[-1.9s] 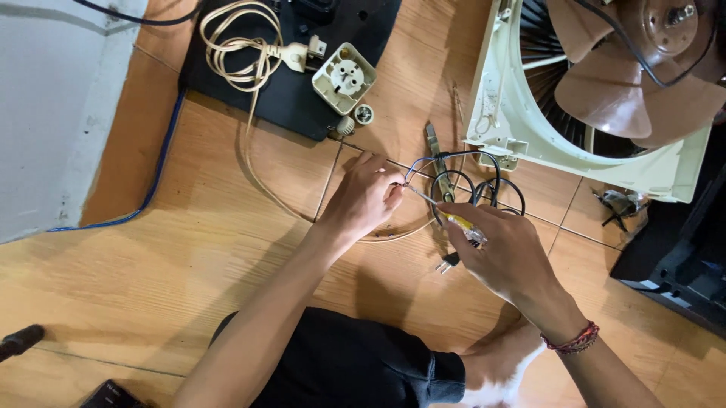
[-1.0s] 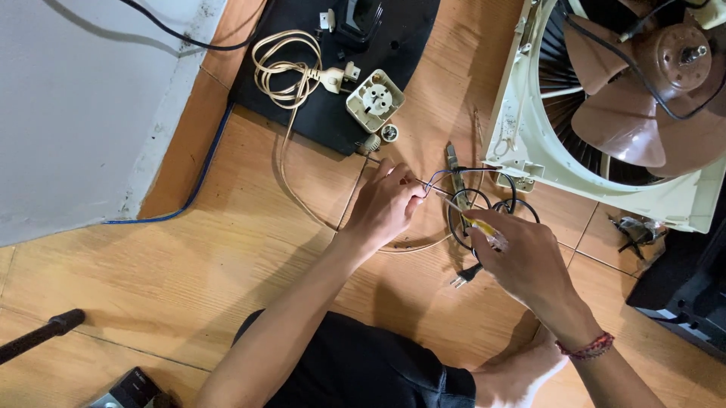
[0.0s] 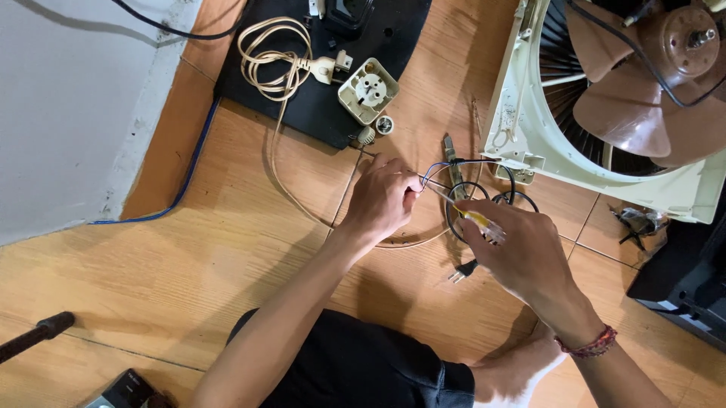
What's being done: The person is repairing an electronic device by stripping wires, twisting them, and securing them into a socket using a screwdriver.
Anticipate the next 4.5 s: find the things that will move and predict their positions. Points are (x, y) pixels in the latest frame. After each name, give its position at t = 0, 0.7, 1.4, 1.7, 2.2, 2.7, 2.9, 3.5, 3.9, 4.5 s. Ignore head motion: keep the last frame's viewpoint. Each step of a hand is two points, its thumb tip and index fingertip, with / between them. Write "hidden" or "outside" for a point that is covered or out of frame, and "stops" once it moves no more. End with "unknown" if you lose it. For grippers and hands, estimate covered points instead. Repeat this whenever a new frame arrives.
yellow clear-handled screwdriver: (474, 218) (473, 213) (470, 217) (467, 217) (455, 204) (456, 197) (459, 198) (456, 202) hidden hidden
black power cord with plug: (491, 195) (490, 193) (489, 193) (489, 195) (474, 193) (455, 219) (467, 231) (467, 235) (470, 244) (474, 249)
right hand: (470, 227)/(457, 205) (469, 223)/(458, 203) (467, 225)/(456, 209) (463, 225)/(452, 214) (477, 220)/(457, 213) (482, 212)/(459, 209) (493, 213)/(464, 212) (498, 220)/(461, 215) (464, 200)/(467, 194) (462, 204)/(469, 200)

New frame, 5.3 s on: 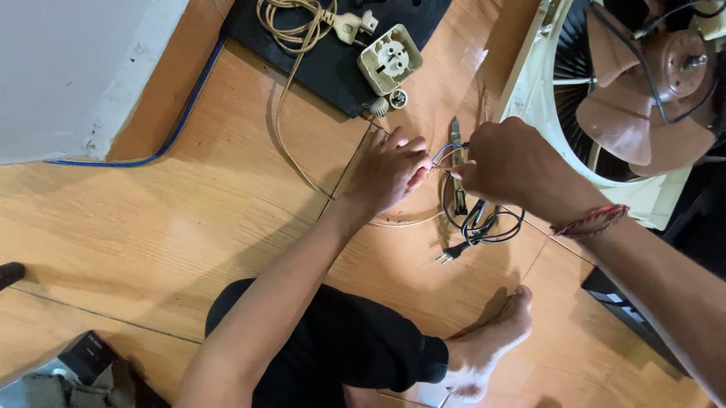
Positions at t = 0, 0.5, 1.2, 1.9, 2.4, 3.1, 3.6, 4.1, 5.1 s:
black power cord with plug: (476, 223) (477, 225) (476, 227) (474, 227) (477, 227) (472, 236) (476, 227) (475, 227) (471, 238)
right hand: (471, 168)/(479, 165) (493, 172)/(469, 169) (491, 181)/(465, 176) (497, 186)/(474, 177) (472, 185)/(483, 163) (477, 185)/(458, 184) (476, 178)/(463, 158) (485, 175)/(478, 166) (484, 186)/(458, 185)

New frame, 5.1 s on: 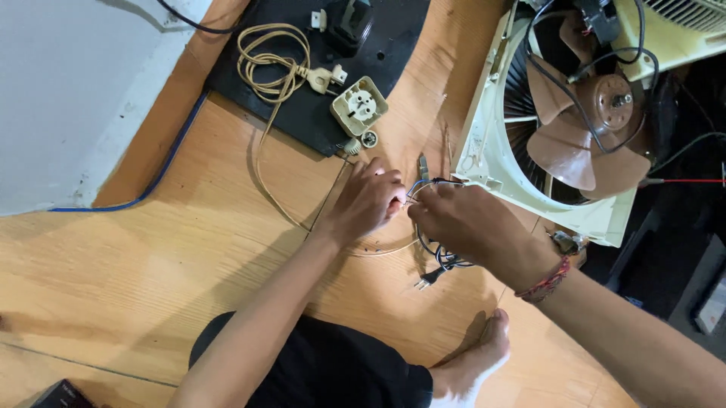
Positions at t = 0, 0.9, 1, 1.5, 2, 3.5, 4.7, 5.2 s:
black power cord with plug: (445, 256) (448, 253) (449, 253) (445, 255) (447, 253) (441, 253) (438, 253) (428, 265)
right hand: (448, 207)/(426, 208) (451, 210)/(430, 209) (451, 210)/(432, 208) (423, 210)/(429, 191) (440, 209)/(442, 200) (437, 203)/(426, 196) (442, 208)/(422, 205) (431, 214)/(420, 202)

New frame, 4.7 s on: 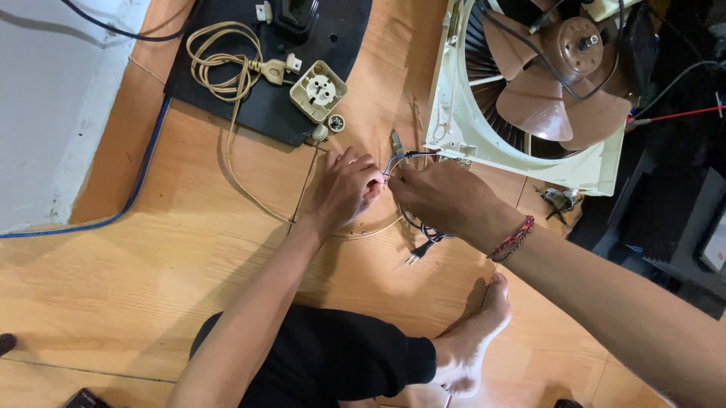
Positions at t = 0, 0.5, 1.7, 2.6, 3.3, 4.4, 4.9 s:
yellow clear-handled screwdriver: hidden hidden (385, 205) (392, 238) stops
black power cord with plug: (430, 232) (423, 246) (465, 190) (543, 309) (575, 331) (562, 319) (563, 316)
small brass socket terminal: (383, 178) (380, 178) (366, 159) (485, 253) (548, 316) (554, 315) (559, 315)
left hand: (377, 182)/(372, 186) (375, 181)/(370, 188) (367, 168)/(368, 154) (487, 262)/(480, 230) (557, 325)/(541, 297) (547, 335)/(550, 303) (554, 335)/(564, 303)
right hand: (426, 186)/(406, 185) (417, 194)/(405, 183) (390, 219)/(395, 204) (528, 280)/(521, 284) (579, 330)/(576, 331) (550, 313)/(588, 306) (549, 305)/(570, 292)

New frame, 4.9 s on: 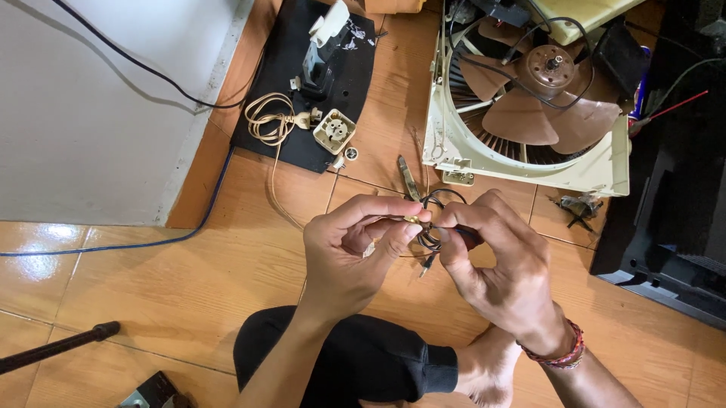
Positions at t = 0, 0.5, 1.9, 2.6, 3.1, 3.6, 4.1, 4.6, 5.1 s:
yellow clear-handled screwdriver: (368, 227) (368, 227) (368, 227) (382, 225) (377, 208) (377, 192) (391, 201) (388, 203) (382, 201)
black power cord with plug: (432, 230) (432, 230) (436, 173) (433, 209) (442, 205) (440, 195) (431, 188) stops
small brass socket terminal: (413, 219) (416, 215) (370, 183) (364, 198) (371, 201) (373, 199) (377, 201) (375, 201) (380, 207)
left hand: (415, 234)/(412, 209) (416, 228)/(412, 205) (377, 190)/(373, 183) (364, 206)/(362, 201) (368, 208)/(370, 204) (369, 209)/(372, 204) (376, 208)/(373, 207) (377, 212)/(376, 199) (379, 215)/(380, 206)
right hand: (439, 235)/(442, 218) (438, 227)/(443, 216) (397, 205)/(394, 197) (377, 247)/(379, 244) (380, 218)/(373, 218) (383, 205)/(378, 187) (403, 211)/(392, 201) (399, 215)/(392, 205) (391, 207)/(387, 203)

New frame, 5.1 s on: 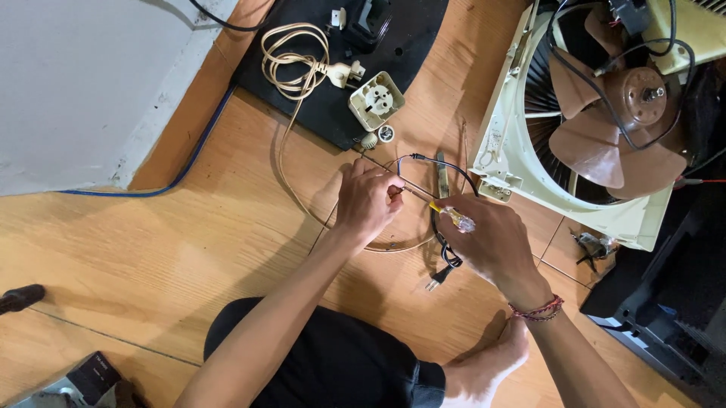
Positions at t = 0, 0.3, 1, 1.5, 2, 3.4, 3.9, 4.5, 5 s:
black power cord with plug: (465, 185) (465, 185) (468, 183) (466, 182) (449, 252) (447, 247) (448, 249) (474, 187) (476, 209)
left hand: (396, 194)/(402, 186) (396, 196)/(401, 186) (396, 197)/(402, 186) (397, 198)/(403, 190) (400, 200)/(401, 197) (402, 198)/(403, 198) (418, 215)/(415, 215) stops
right hand: (446, 217)/(436, 205) (440, 216)/(431, 206) (444, 216)/(435, 207) (443, 214)/(435, 205) (445, 212)/(428, 204) (454, 215)/(431, 199) (468, 220)/(433, 216) (457, 233)/(447, 227) (456, 235)/(442, 235)

